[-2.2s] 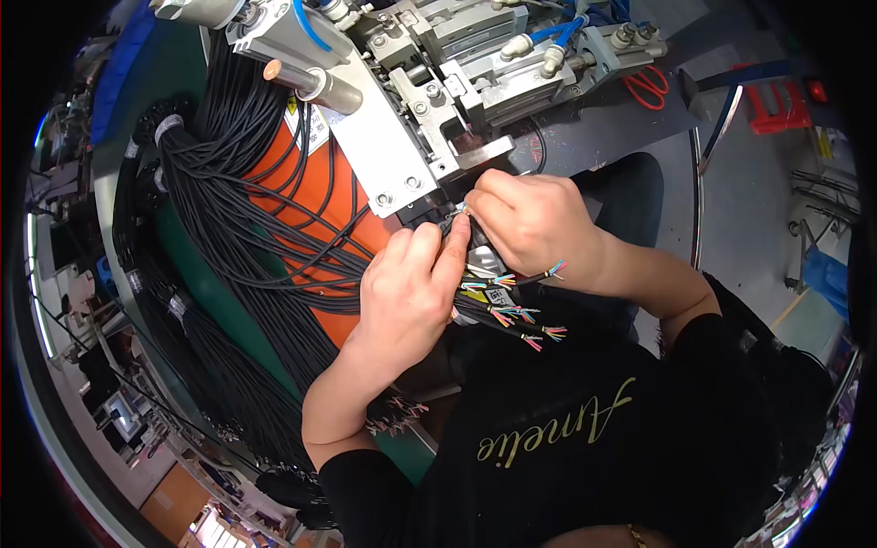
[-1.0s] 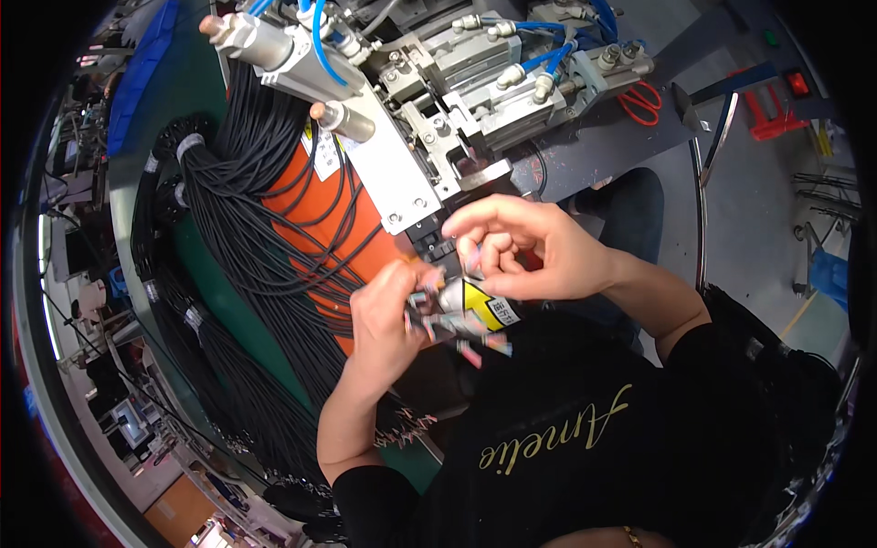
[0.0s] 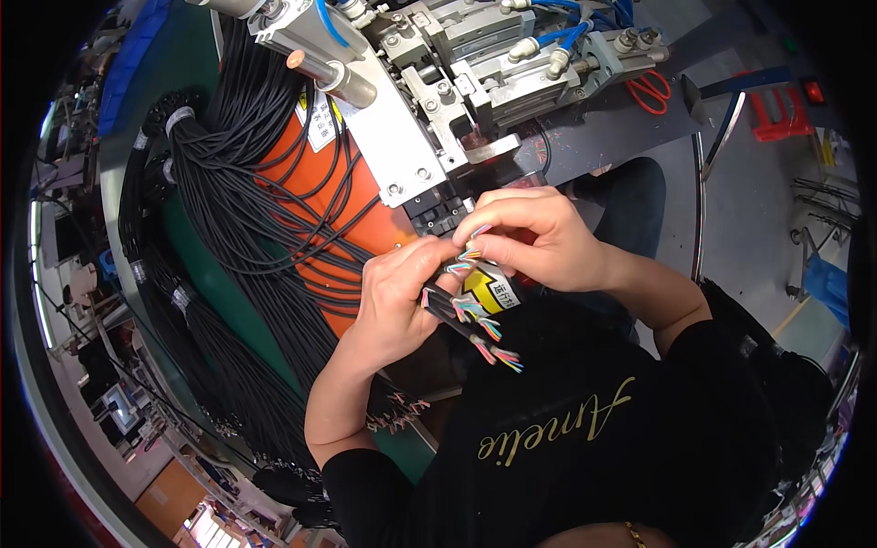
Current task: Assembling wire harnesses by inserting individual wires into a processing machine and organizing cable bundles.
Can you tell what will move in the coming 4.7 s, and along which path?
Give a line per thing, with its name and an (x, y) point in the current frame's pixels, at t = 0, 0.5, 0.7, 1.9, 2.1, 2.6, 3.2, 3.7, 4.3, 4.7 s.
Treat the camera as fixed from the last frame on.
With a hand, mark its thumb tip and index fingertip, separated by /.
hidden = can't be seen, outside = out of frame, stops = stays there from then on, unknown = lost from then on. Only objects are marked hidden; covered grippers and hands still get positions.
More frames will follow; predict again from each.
bunch of black cables with colored wire ends: (384, 274) (385, 273) (385, 272) (386, 272) (384, 272) (387, 274) (387, 273) (389, 274) (382, 268) (364, 281)
left hand: (463, 278)/(463, 241) (465, 269)/(460, 250) (459, 268)/(452, 255) (464, 260)/(458, 263) (466, 264)/(459, 268) (451, 269)/(452, 218) (452, 269)/(453, 215) (452, 268)/(459, 216) (436, 247)/(454, 207) (401, 247)/(392, 206)
right hand: (482, 243)/(459, 227) (474, 231)/(454, 217) (470, 248)/(449, 229) (479, 234)/(465, 241) (481, 240)/(466, 242) (493, 210)/(493, 207) (492, 206)/(493, 205) stops

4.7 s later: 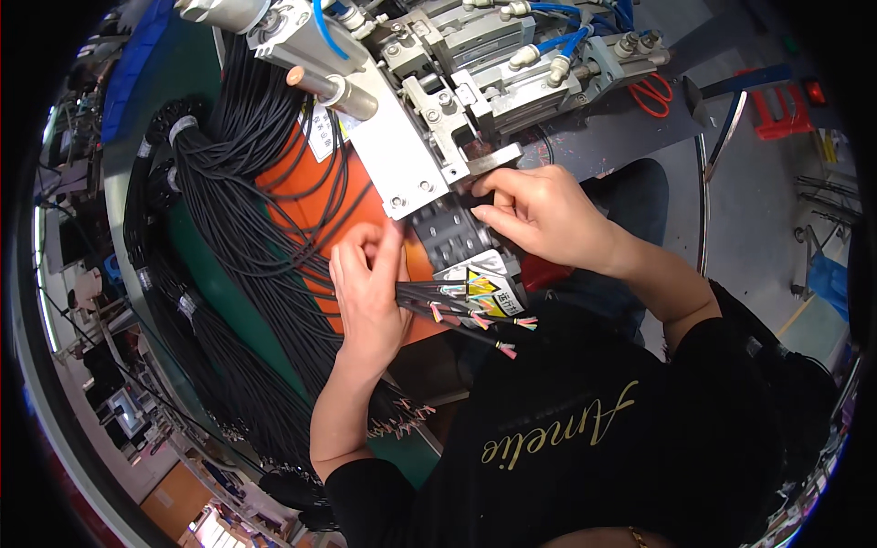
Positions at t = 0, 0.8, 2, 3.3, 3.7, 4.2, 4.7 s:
bunch of black cables with colored wire ends: (370, 286) (368, 326) (394, 268) (392, 269) (390, 258) stops
left hand: (406, 252)/(397, 212) (432, 320)/(429, 299) (465, 251)/(467, 234) (466, 260)/(461, 256) (462, 256)/(464, 252) (461, 257)/(458, 256) (462, 273)/(465, 259)
right hand: (494, 207)/(496, 206) (474, 274)/(458, 261) (485, 233)/(470, 229) (485, 243)/(471, 235) (484, 239)/(467, 236) (482, 240)/(466, 236) (489, 241)/(482, 241)

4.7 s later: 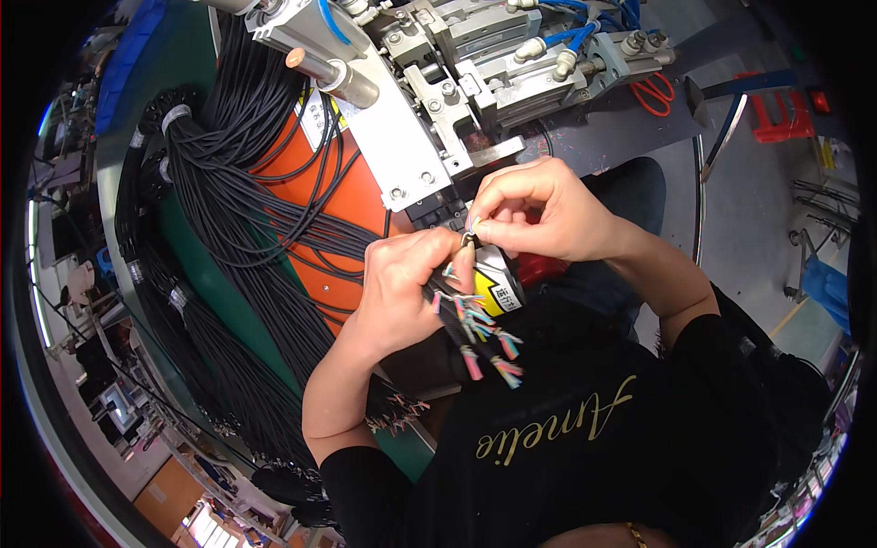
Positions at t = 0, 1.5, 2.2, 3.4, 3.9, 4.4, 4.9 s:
left hand: (459, 269)/(462, 255) (455, 253)/(466, 210) (455, 252)/(461, 215) (456, 256)/(454, 211) (455, 260)/(459, 211) (454, 254)/(466, 212) (449, 246)/(463, 204)
right hand: (487, 236)/(480, 237) (493, 209)/(488, 204) (492, 204)/(487, 200) (488, 209)/(488, 206) (493, 210)/(487, 203) (495, 204)/(488, 200) (492, 201)/(487, 192)

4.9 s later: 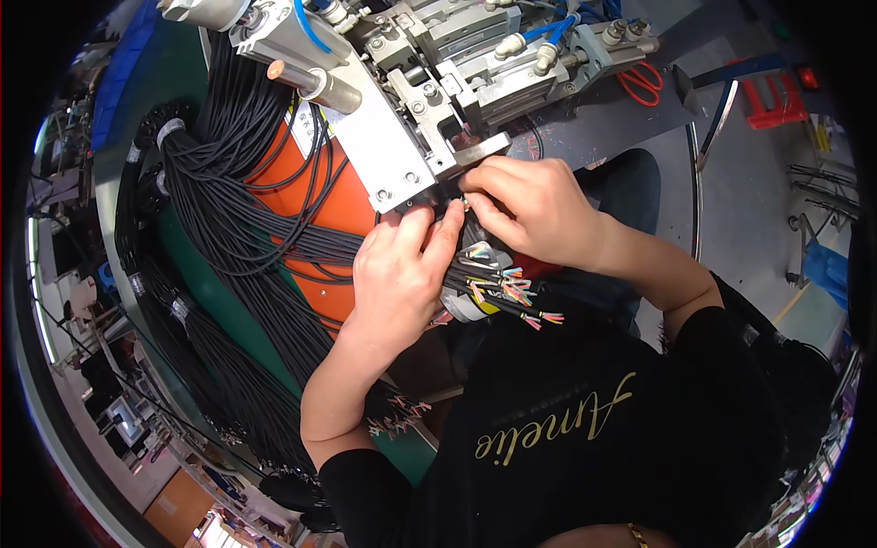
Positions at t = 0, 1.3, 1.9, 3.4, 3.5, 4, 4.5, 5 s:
left hand: (443, 246)/(454, 203) (448, 240)/(445, 233) (438, 251)/(441, 245) (451, 260)/(443, 248) (449, 255)/(441, 242) (450, 238)/(445, 227) stops
right hand: (483, 199)/(478, 191) (461, 228)/(445, 207) (460, 232)/(446, 233) unknown

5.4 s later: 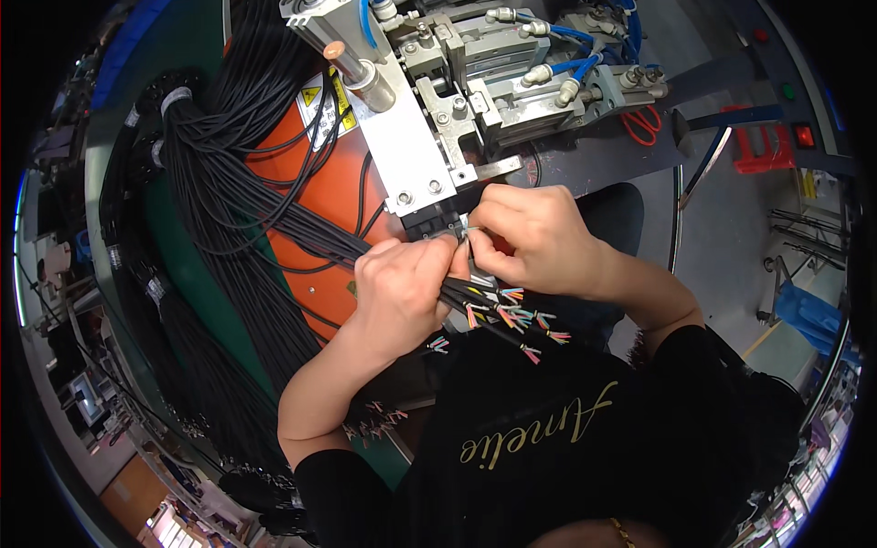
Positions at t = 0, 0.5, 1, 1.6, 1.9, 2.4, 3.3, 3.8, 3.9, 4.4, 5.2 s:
bunch of black cables with colored wire ends: (381, 264) (384, 265) (386, 264) (388, 258) (388, 260) (388, 262) (390, 262) (384, 258) (383, 261) (361, 265) (357, 263)
left hand: (453, 256)/(456, 236) (442, 272)/(453, 224) (447, 270)/(467, 228) (449, 263)/(469, 223) (447, 268)/(468, 227) (448, 266)/(464, 226) (450, 261)/(467, 227) (443, 263)/(466, 219) (441, 261)/(466, 216) (401, 267)/(410, 242) (374, 239)/(386, 228)
right hand: (486, 230)/(481, 231) (485, 228)/(487, 226) (484, 227)/(488, 225) (489, 223)/(487, 218) (488, 222)/(485, 219) (484, 225)/(485, 222) (486, 226)/(484, 219) (485, 215)/(484, 213) (487, 227)/(486, 225) unknown

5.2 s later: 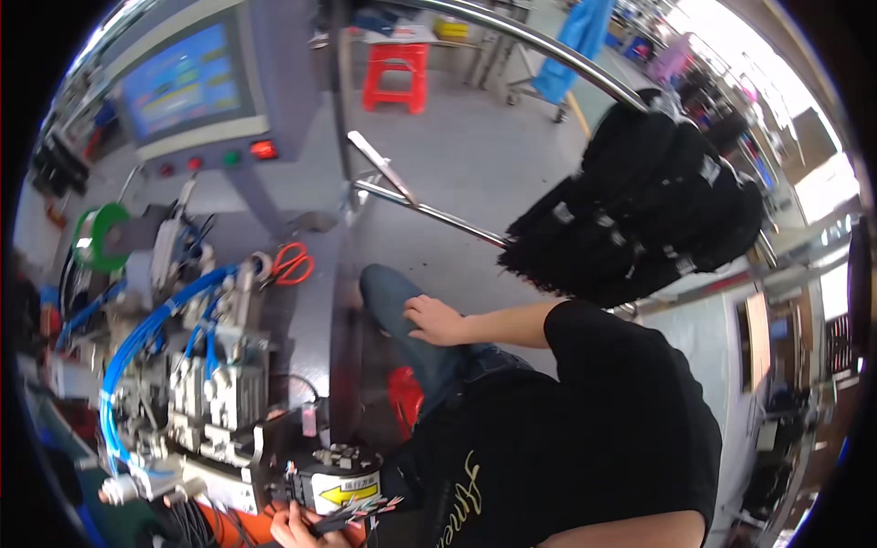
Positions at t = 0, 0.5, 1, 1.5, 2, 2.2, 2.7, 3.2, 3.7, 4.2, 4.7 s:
bunch of black cables with colored wire ends: (312, 529) (311, 529) (300, 532) (291, 536) (300, 522) (296, 528) (296, 525) (304, 523) stops
left hand: (305, 510)/(296, 501) (312, 512)/(296, 498) (328, 505)/(312, 503) (308, 493)/(297, 491) (314, 480)/(303, 479) (313, 482)/(299, 479) (309, 486)/(307, 487) (314, 486)/(314, 487) (318, 485)/(298, 477) (332, 490)/(300, 471) (324, 487)/(298, 466)
right hand: (414, 332)/(413, 319) (438, 340)/(430, 307) (334, 490)/(301, 501) (300, 480)/(289, 485) (304, 461)/(296, 468) (310, 472)/(288, 473) (298, 474)/(293, 482) (305, 465)/(299, 473) (306, 445)/(305, 448) (310, 451)/(307, 452) (304, 456)/(299, 454)

